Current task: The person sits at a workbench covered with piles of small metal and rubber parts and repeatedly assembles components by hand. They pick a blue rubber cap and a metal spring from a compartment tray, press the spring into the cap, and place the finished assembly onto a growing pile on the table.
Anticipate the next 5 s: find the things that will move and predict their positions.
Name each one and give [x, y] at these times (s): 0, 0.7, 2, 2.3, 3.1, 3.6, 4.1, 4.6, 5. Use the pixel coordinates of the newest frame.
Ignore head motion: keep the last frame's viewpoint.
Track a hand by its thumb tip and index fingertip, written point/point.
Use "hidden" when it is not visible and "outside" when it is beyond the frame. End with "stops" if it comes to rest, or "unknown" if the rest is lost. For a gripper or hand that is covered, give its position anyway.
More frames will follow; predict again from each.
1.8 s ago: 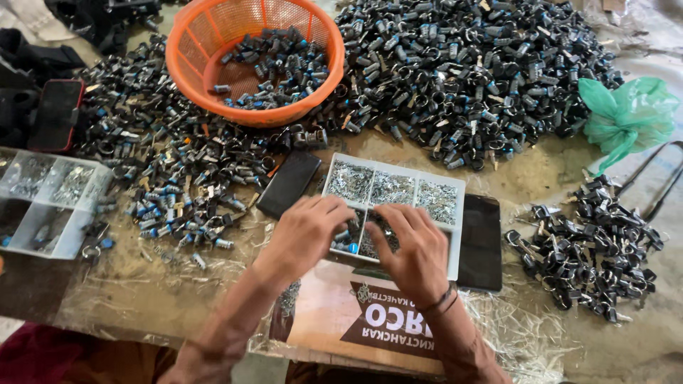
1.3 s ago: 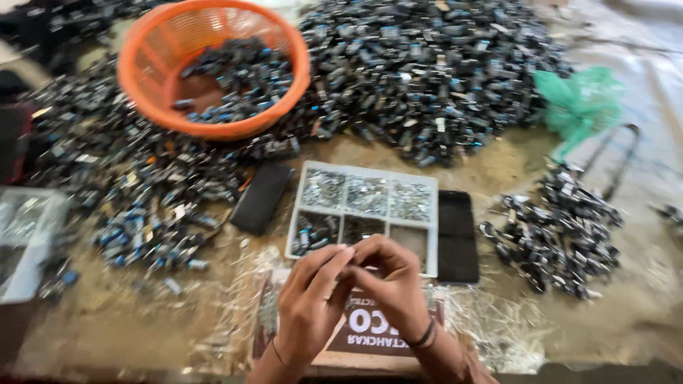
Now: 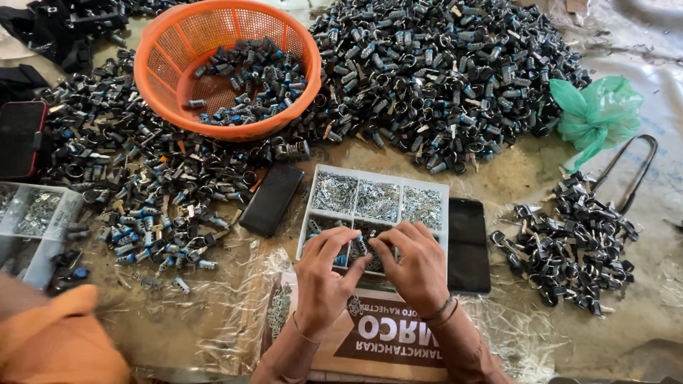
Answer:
right hand: [376, 243]/[383, 241] [375, 250]/[374, 254] [366, 242]/[370, 234] [369, 240]/[373, 233] [372, 256]/[372, 253] [370, 259]/[371, 253] [375, 263]/[374, 259] [368, 246]/[371, 237] [367, 245]/[368, 238]

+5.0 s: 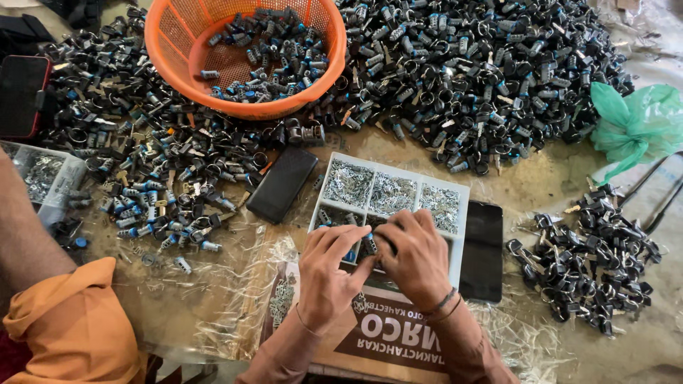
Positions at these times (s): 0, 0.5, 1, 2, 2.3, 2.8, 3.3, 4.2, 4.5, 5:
right hand: [377, 239]/[379, 231] [386, 240]/[388, 232] [385, 245]/[389, 232] [392, 249]/[392, 232] [388, 251]/[389, 235] [384, 253]/[389, 241] [387, 236]/[391, 222] [390, 237]/[394, 230] [381, 237]/[381, 228] [384, 244]/[383, 240]

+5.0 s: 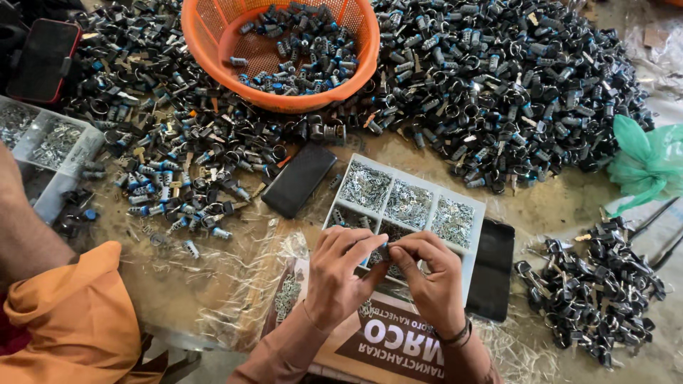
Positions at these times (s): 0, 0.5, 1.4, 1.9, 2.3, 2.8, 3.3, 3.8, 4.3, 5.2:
grey lock cylinder with blue cap: [382, 252] [386, 255] [381, 255] [384, 255] [384, 256] [384, 259] [386, 260] [388, 261] [367, 269] [350, 271]
bunch of black-headed keys: hidden hidden hidden hidden hidden hidden hidden hidden [539, 278] [443, 375]
left hand: [387, 259]/[383, 235] [385, 265]/[387, 240] [385, 263]/[385, 237] [387, 263]/[385, 238] [391, 263]/[384, 238] [388, 265]/[387, 241] [390, 264]/[390, 242] [386, 271]/[382, 247] [371, 284]/[363, 251] [356, 286]/[345, 256]
right hand: [394, 251]/[394, 247] [397, 248]/[404, 240] [395, 256]/[396, 254] [408, 250]/[411, 250] [399, 259]/[398, 257] [397, 261]/[397, 255] [398, 262]/[399, 259] [402, 255]/[408, 254] [511, 277]/[533, 264] [445, 364]/[445, 351]

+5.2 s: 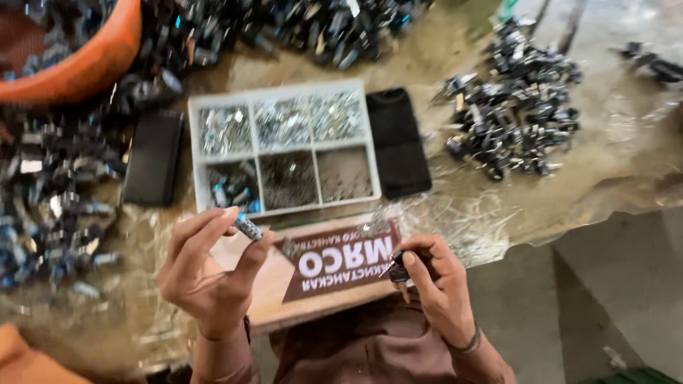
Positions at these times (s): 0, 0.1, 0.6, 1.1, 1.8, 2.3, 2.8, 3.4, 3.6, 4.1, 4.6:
grey lock cylinder with blue cap: [248, 227] [253, 253] [317, 306] [353, 326] [193, 343] [229, 321] [305, 323] [340, 328] [343, 323] [327, 324] [334, 319]
bunch of black-headed keys: [398, 269] [384, 260] [343, 261] stops
left hand: [266, 237]/[230, 216] [272, 264]/[234, 242] [331, 315]/[305, 295] [360, 337]/[343, 313] [213, 341]/[171, 339] [251, 324]/[210, 314] [315, 338]/[294, 311] [346, 341]/[328, 312] [349, 334]/[336, 306] [339, 338]/[321, 311] [344, 332]/[327, 303]
right hand: [407, 254]/[402, 243] [391, 255]/[391, 240] [355, 264]/[358, 252] [377, 315]/[377, 302] [250, 311]/[240, 255] [275, 319]/[265, 265] [354, 320]/[353, 312] [356, 321]/[357, 314] [359, 322]/[357, 308] [393, 283]/[404, 259] [392, 301]/[389, 288]

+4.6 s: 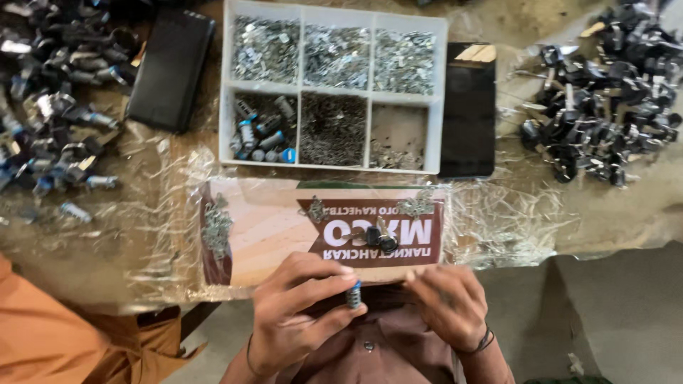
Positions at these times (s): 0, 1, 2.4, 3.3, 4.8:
grey lock cylinder with blue cap: [353, 294] [341, 301] [338, 298] [354, 304] [245, 291]
left hand: [361, 309]/[351, 277] [346, 316]/[334, 285] [346, 313]/[333, 284] [358, 318]/[345, 289] [264, 300]/[230, 279]
right hand: [408, 283]/[411, 270] [359, 285]/[357, 270] [377, 291]/[372, 280] [373, 310]/[377, 303] [328, 286]/[321, 258]

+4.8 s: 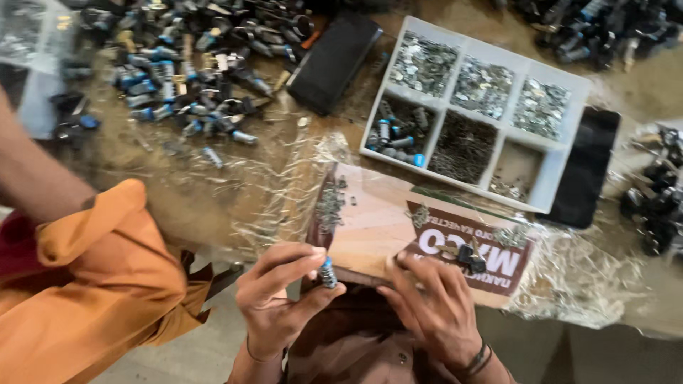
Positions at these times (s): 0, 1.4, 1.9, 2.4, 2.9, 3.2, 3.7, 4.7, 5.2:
grey lock cylinder with blue cap: [328, 273] [423, 307] [386, 287] [415, 301] [423, 309] [422, 302] [414, 305] [430, 311] [434, 318]
left hand: [340, 287]/[321, 258] [419, 320]/[425, 290] [389, 301]/[383, 270] [417, 317]/[414, 285] [424, 324]/[427, 292] [419, 317]/[425, 289] [417, 322]/[414, 287] [430, 329]/[430, 296] [430, 330]/[435, 299]
right hand: [391, 292]/[396, 264] [434, 312]/[442, 297] [386, 276]/[415, 232] [432, 311]/[436, 303] [434, 321]/[446, 314] [432, 317]/[435, 305] [481, 285]/[502, 268] [468, 319]/[470, 309] [458, 325]/[470, 321]

